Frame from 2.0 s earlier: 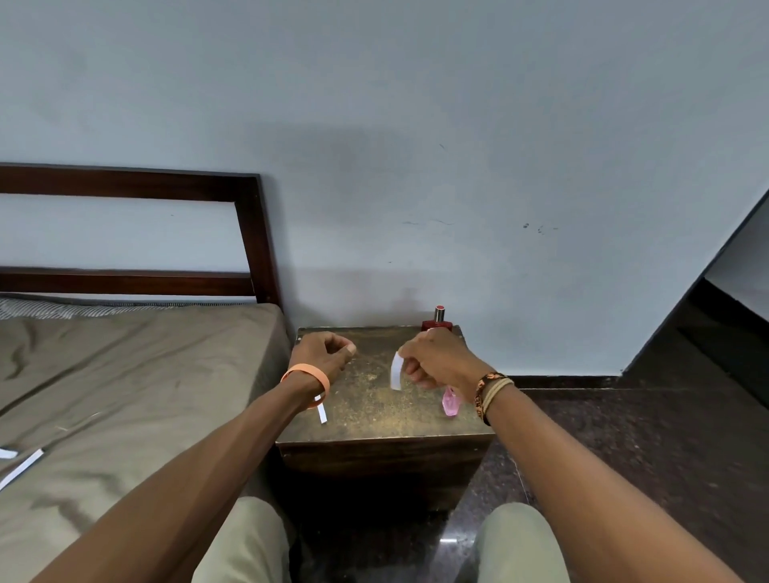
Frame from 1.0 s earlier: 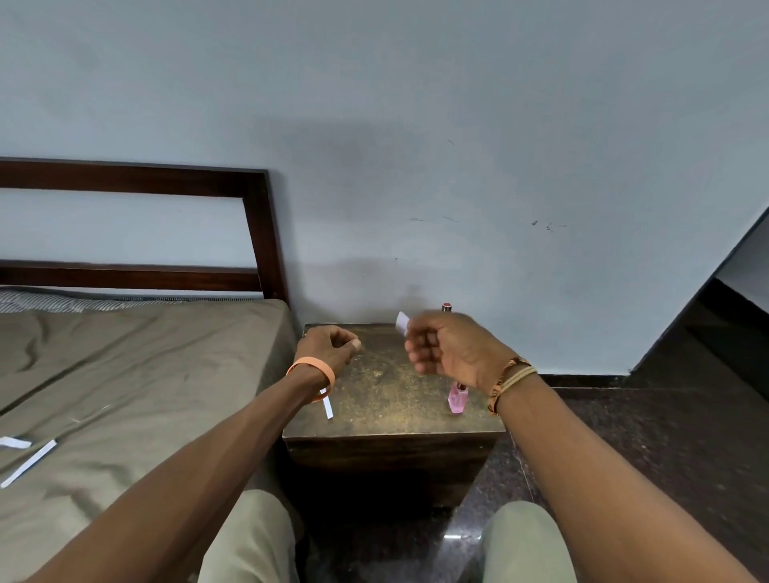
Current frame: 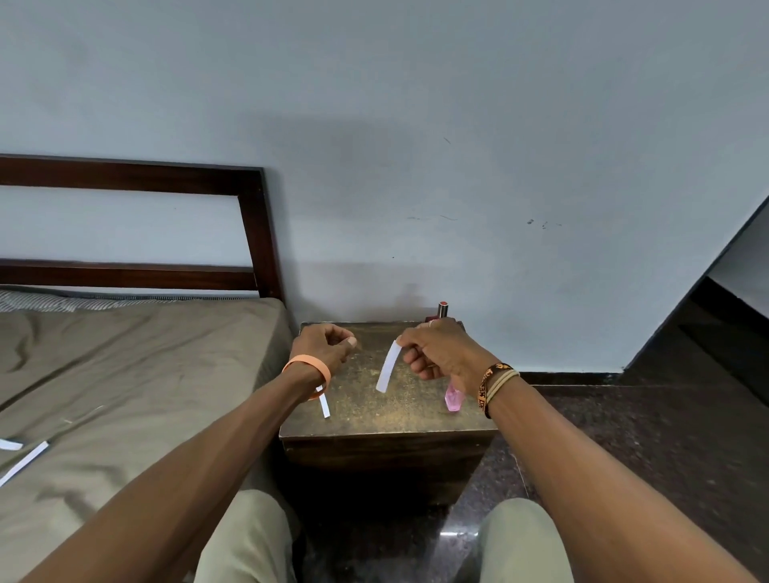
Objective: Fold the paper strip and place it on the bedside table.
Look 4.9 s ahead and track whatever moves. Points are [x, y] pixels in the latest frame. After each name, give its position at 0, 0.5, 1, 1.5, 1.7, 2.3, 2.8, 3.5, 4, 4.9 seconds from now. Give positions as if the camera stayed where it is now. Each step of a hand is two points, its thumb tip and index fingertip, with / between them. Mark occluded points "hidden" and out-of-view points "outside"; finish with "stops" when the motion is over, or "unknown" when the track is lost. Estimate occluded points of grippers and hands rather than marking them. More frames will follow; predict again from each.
white paper strip: [388, 365] [389, 305] [380, 339] [387, 320] [380, 356] [384, 350] [384, 345] [381, 363] [380, 359] [370, 359]
left hand: [353, 339]/[352, 340] [347, 334]/[346, 335] [344, 336]/[342, 338] [345, 339]/[345, 341] [346, 337]/[346, 339] [346, 336]/[344, 337] [346, 335]/[345, 336] [345, 338]/[343, 339] [381, 350]/[381, 342] [373, 345]/[371, 344]
right hand: [400, 342]/[395, 351] [397, 301]/[394, 310] [389, 323]/[388, 334] [391, 324]/[391, 334] [395, 332]/[392, 343] [392, 330]/[388, 341] [396, 342]/[395, 352] [391, 335]/[393, 344] [393, 332]/[394, 342] [376, 337]/[372, 339]

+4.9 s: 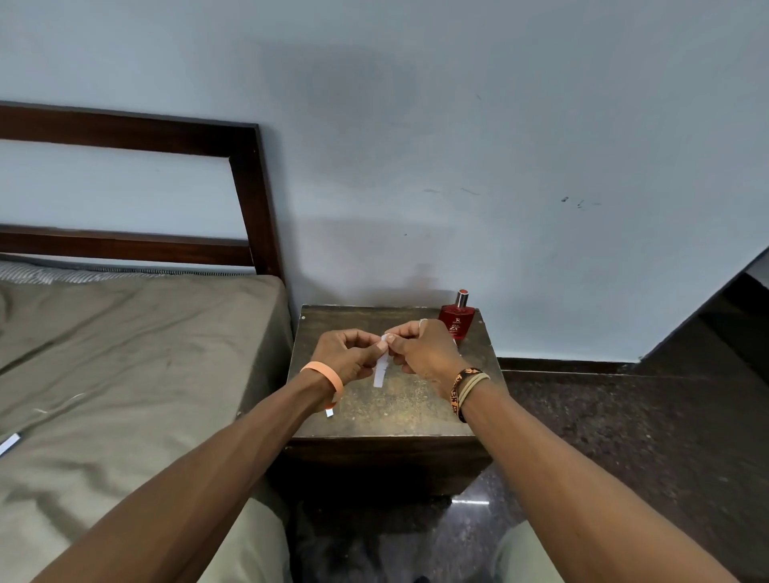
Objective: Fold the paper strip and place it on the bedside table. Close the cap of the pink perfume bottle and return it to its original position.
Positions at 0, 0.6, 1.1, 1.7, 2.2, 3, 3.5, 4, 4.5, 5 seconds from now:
white paper strip: [382, 364] [358, 363] [361, 352] stops
left hand: [387, 347]/[384, 346] [359, 349]/[357, 345] [360, 337]/[359, 340] [358, 334]/[358, 337] [351, 334]/[350, 330] [487, 402]/[464, 368] [481, 395]/[482, 385] stops
right hand: [390, 337]/[385, 339] [361, 342]/[358, 349] [363, 336]/[359, 342] [363, 332]/[362, 340] [374, 324]/[371, 326] [489, 357]/[481, 352] [483, 380]/[476, 382] [477, 382]/[479, 372] [466, 377]/[481, 374] [468, 380]/[478, 373]

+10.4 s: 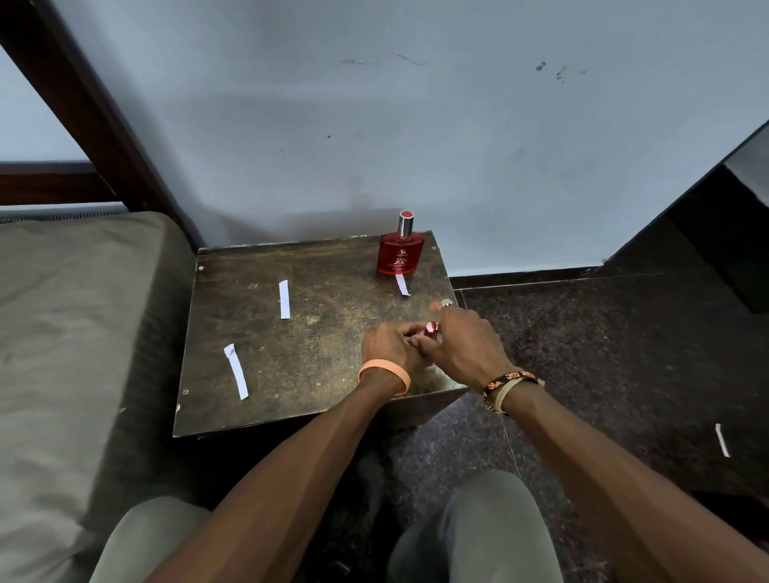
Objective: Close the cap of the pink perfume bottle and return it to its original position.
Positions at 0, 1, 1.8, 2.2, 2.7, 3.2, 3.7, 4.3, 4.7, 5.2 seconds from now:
pink perfume bottle: [424, 334] [423, 336] [423, 346] [382, 322] [284, 255] [278, 264] stops
left hand: [429, 346]/[429, 331] [431, 351]/[430, 330] [427, 356]/[427, 330] [375, 341]/[373, 306] [270, 274]/[274, 249] [258, 283]/[267, 258] [267, 280]/[270, 259] [269, 281]/[266, 261] [269, 281]/[266, 260] [252, 292]/[252, 268]
right hand: [411, 333]/[428, 317] [412, 335]/[436, 333] [418, 354]/[424, 342] [391, 324]/[389, 301] [288, 259]/[289, 237] [280, 271]/[280, 250] [283, 273]/[280, 252] [286, 275]/[279, 255] [286, 278]/[280, 256] [294, 280]/[297, 258]

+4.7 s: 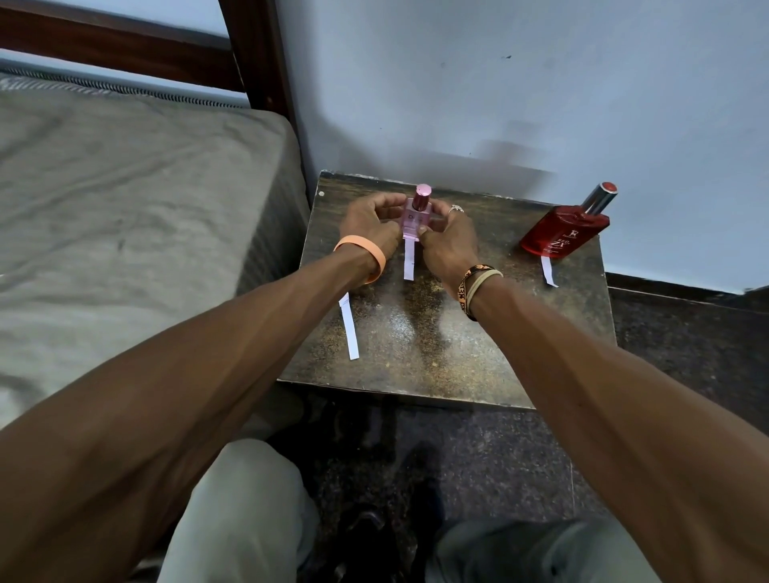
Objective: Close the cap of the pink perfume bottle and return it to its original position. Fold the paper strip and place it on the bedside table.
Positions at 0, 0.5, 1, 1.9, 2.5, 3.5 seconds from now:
white paper strip: [348, 326] [348, 326] [348, 326] [416, 311] [602, 364] [599, 368]
left hand: [405, 231]/[405, 204] [383, 239]/[387, 209] [333, 286]/[331, 277] [418, 288]/[405, 270] [611, 343]/[616, 334] [605, 350]/[609, 339]
right hand: [422, 230]/[420, 202] [432, 236]/[439, 209] [378, 302]/[377, 300] [412, 314]/[409, 315] [599, 368]/[613, 364] [594, 370]/[604, 376]

